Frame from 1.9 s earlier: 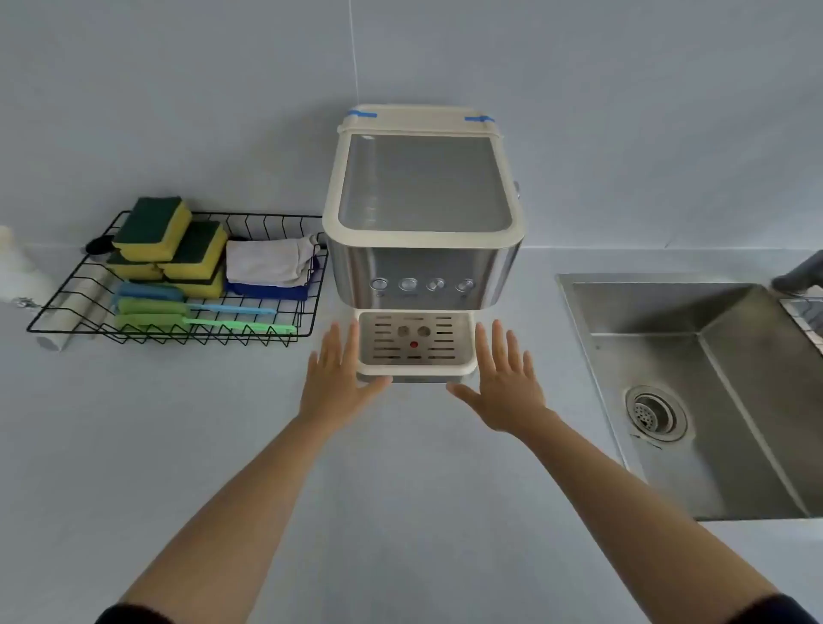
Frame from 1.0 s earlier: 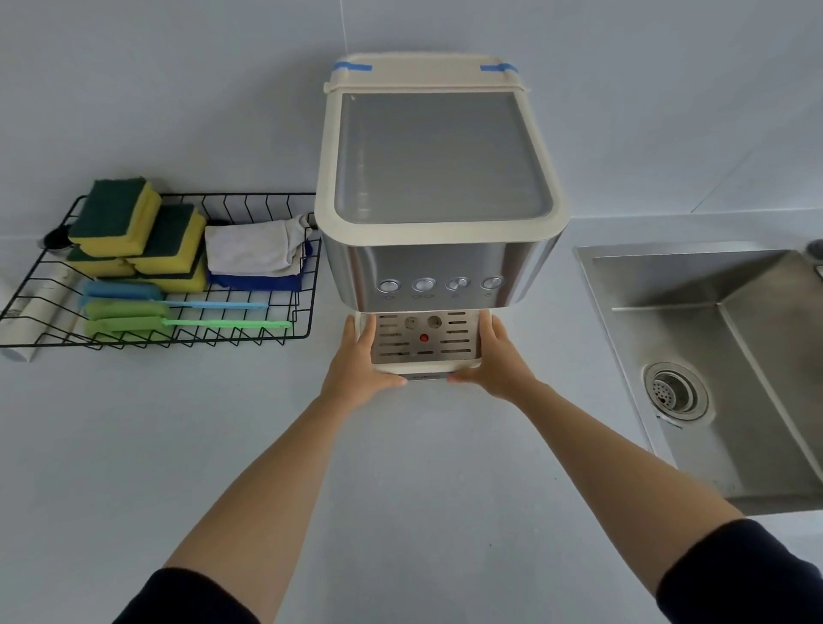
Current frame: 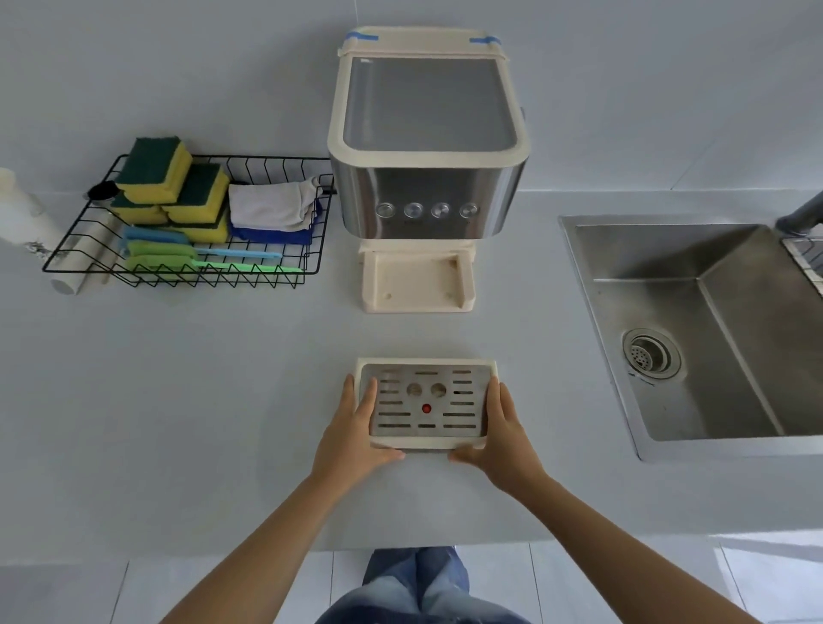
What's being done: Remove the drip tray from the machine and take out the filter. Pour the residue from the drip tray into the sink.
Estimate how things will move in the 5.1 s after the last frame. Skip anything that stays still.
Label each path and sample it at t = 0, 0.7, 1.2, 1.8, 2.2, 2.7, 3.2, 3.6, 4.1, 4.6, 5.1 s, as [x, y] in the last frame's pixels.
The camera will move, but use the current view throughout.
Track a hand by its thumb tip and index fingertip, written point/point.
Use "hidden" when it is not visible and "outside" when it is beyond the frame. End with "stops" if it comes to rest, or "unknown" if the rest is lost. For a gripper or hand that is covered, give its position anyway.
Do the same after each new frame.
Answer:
cream drip tray with red float: [427, 405] [423, 415] [423, 415] [423, 415] [423, 415] [423, 415] [423, 415] [423, 415] [422, 412] [449, 400] [570, 364]
slotted metal filter plate: [427, 400] [423, 413] [424, 409] [459, 372] [531, 333] [541, 336] stops
left hand: [408, 449]/[370, 368] [422, 441]/[409, 378] [421, 444]/[413, 395] [459, 401]/[454, 358] [527, 355]/[517, 322] [536, 361]/[521, 328] [504, 345]/[483, 299] [383, 387]/[348, 353] [363, 415]/[353, 394] [396, 396]/[369, 363] [529, 411]/[514, 331]
right hand: [446, 451]/[488, 364] [431, 455]/[441, 385] [430, 445]/[432, 397] [467, 407]/[473, 363] [545, 385]/[550, 346] [552, 358]/[546, 327] [542, 351]/[547, 309] [490, 396]/[511, 355] [479, 409]/[497, 373] [511, 403]/[522, 364] [590, 434]/[624, 345]

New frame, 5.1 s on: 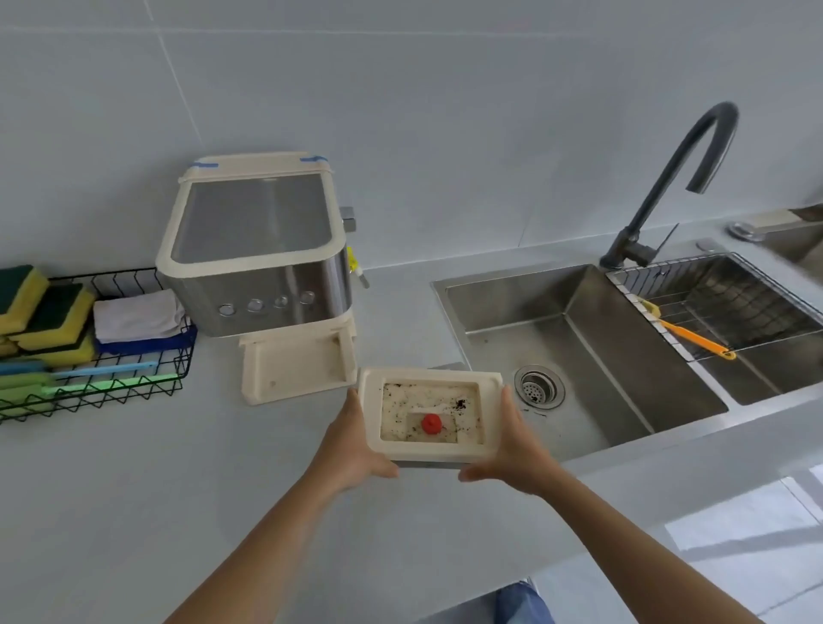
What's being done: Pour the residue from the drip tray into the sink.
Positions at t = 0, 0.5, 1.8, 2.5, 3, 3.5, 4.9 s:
cream drip tray with red float: [431, 417] [571, 338] [594, 327] [580, 307] [581, 309] [595, 309] [604, 304]
left hand: [401, 471]/[380, 395] [561, 380]/[527, 331] [578, 342]/[555, 307] [569, 286]/[547, 279] [572, 280]/[536, 280] [578, 285]/[547, 284] [552, 287]/[558, 303]
right hand: [455, 481]/[479, 388] [603, 377]/[593, 316] [622, 352]/[598, 325] [592, 328]/[582, 332] [594, 318]/[587, 330] [608, 324]/[613, 331] [630, 336]/[648, 279]

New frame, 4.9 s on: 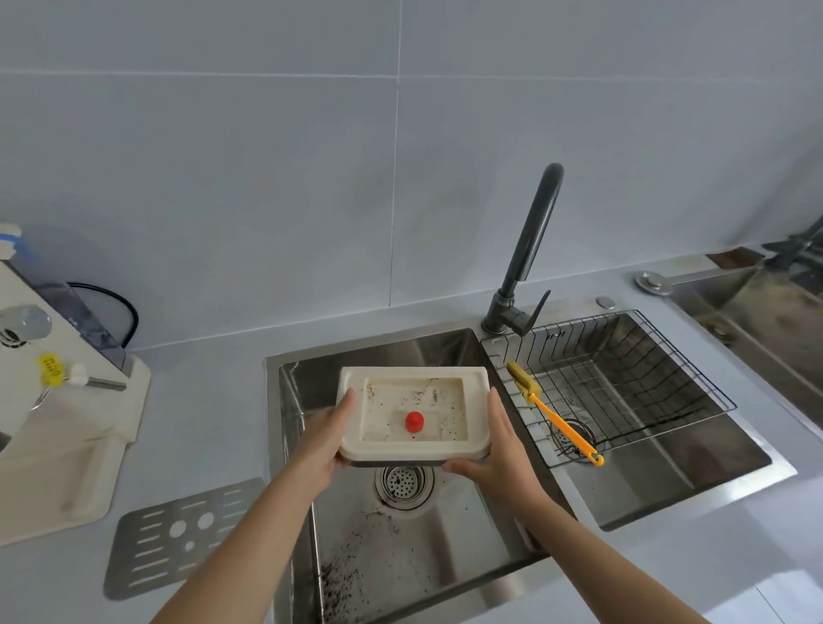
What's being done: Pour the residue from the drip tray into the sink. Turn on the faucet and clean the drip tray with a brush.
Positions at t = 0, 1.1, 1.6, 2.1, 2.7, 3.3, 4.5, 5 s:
cream drip tray with red float: [414, 416] [472, 372] [469, 374] [470, 374] [471, 380] [473, 391] [521, 363] [511, 352]
sponge brush with orange handle: [549, 412] [549, 412] [549, 412] [549, 412] [549, 412] [597, 365] [535, 342] [556, 336]
dark gray faucet lever: [539, 306] [540, 313] [545, 313] [550, 313] [558, 301] stops
left hand: [355, 391]/[369, 408] [420, 369]/[429, 374] [420, 367]/[421, 378] [420, 367]/[423, 377] [420, 373]/[427, 382] [422, 378]/[427, 389] [470, 331]/[472, 352] [453, 331]/[459, 345]
right hand: [435, 465]/[475, 379] [525, 285]/[523, 304] unknown

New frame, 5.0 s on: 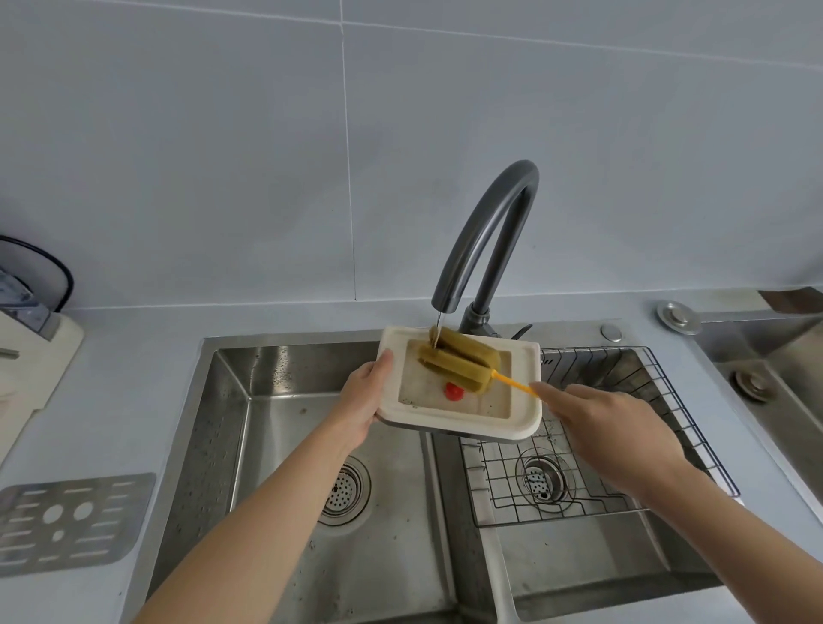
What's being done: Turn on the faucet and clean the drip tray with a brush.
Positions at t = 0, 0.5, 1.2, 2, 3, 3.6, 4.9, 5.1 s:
cream drip tray with red float: [458, 383] [452, 378] [437, 385] [404, 377] [378, 364] [380, 365] [416, 370] [433, 370]
sponge brush with orange handle: [504, 380] [467, 374] [464, 394] [446, 398] [469, 370] [479, 408] [459, 361] [452, 360]
left hand: [390, 349]/[401, 363] [384, 342]/[396, 349] [374, 337]/[386, 345] [339, 332]/[347, 338] [314, 329]/[318, 335] [320, 330]/[320, 333] [343, 325]/[358, 332] [359, 325]/[374, 330]
right hand: [577, 444]/[536, 399] [530, 399]/[484, 353] [531, 388]/[470, 361] [510, 394]/[452, 368] [521, 383]/[481, 348] [530, 405]/[492, 386] [527, 378]/[480, 340] [514, 382]/[471, 343]

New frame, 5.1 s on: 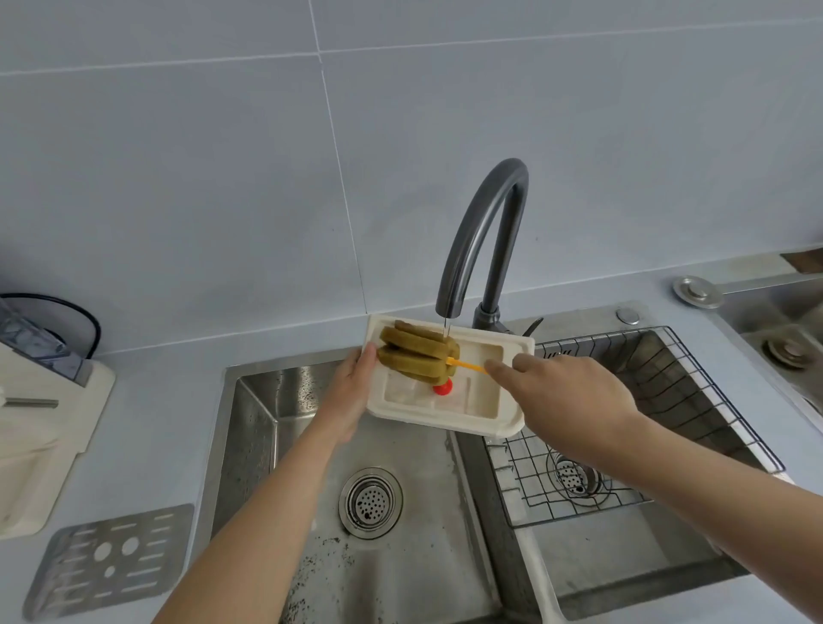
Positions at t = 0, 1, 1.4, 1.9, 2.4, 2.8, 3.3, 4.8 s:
cream drip tray with red float: [447, 374] [470, 416] [417, 391] [393, 380] [394, 382] [397, 392] [392, 409] [378, 432]
sponge brush with orange handle: [462, 364] [504, 399] [510, 391] [516, 418] [584, 443] [536, 447] [537, 474] [537, 474]
left hand: [370, 338]/[386, 341] [394, 377]/[410, 382] [340, 363]/[354, 366] [321, 357]/[332, 362] [320, 365]/[328, 368] [320, 376]/[332, 381] [315, 387]/[330, 396] [355, 422]/[343, 412]
right hand: [528, 378]/[480, 344] [574, 401]/[517, 372] [575, 393]/[520, 362] [589, 430]/[529, 395] [616, 474]/[598, 466] [551, 462]/[542, 476] [452, 456]/[475, 360] [419, 454]/[403, 454]

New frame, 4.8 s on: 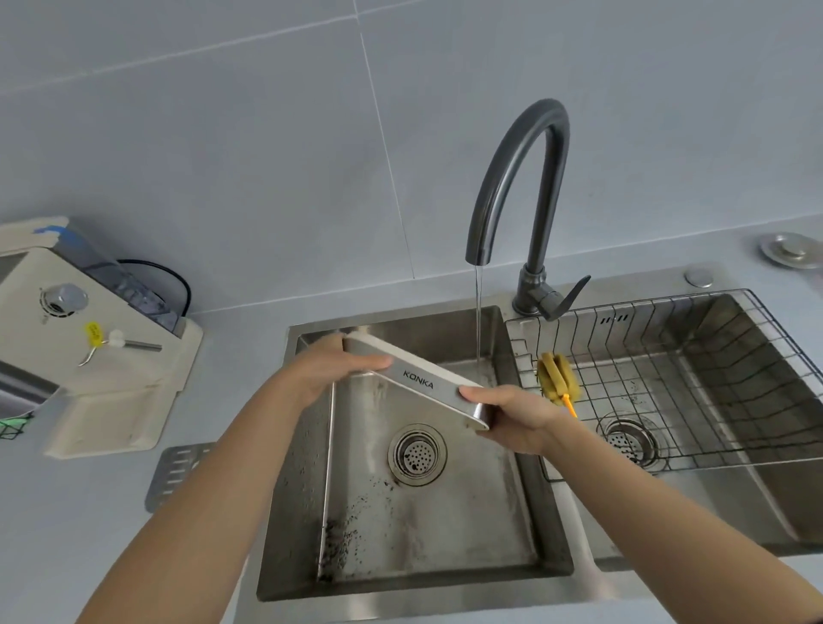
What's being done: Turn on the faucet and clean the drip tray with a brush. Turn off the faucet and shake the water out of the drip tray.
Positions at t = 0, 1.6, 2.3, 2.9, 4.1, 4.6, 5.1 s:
cream drip tray with red float: [417, 380] [426, 398] [415, 398] [410, 420] [410, 464] [360, 426] [157, 476]
left hand: [394, 368]/[385, 360] [366, 388]/[377, 382] [356, 393]/[364, 385] [372, 413]/[371, 402] [387, 430]/[367, 429] [322, 430]/[318, 402] [125, 530]/[98, 454]
right hand: [453, 400]/[442, 403] [593, 239]/[573, 284] [503, 306]/[537, 286] [438, 459]/[449, 397] [437, 453]/[435, 471] [395, 428]/[411, 446] [176, 524]/[219, 430]

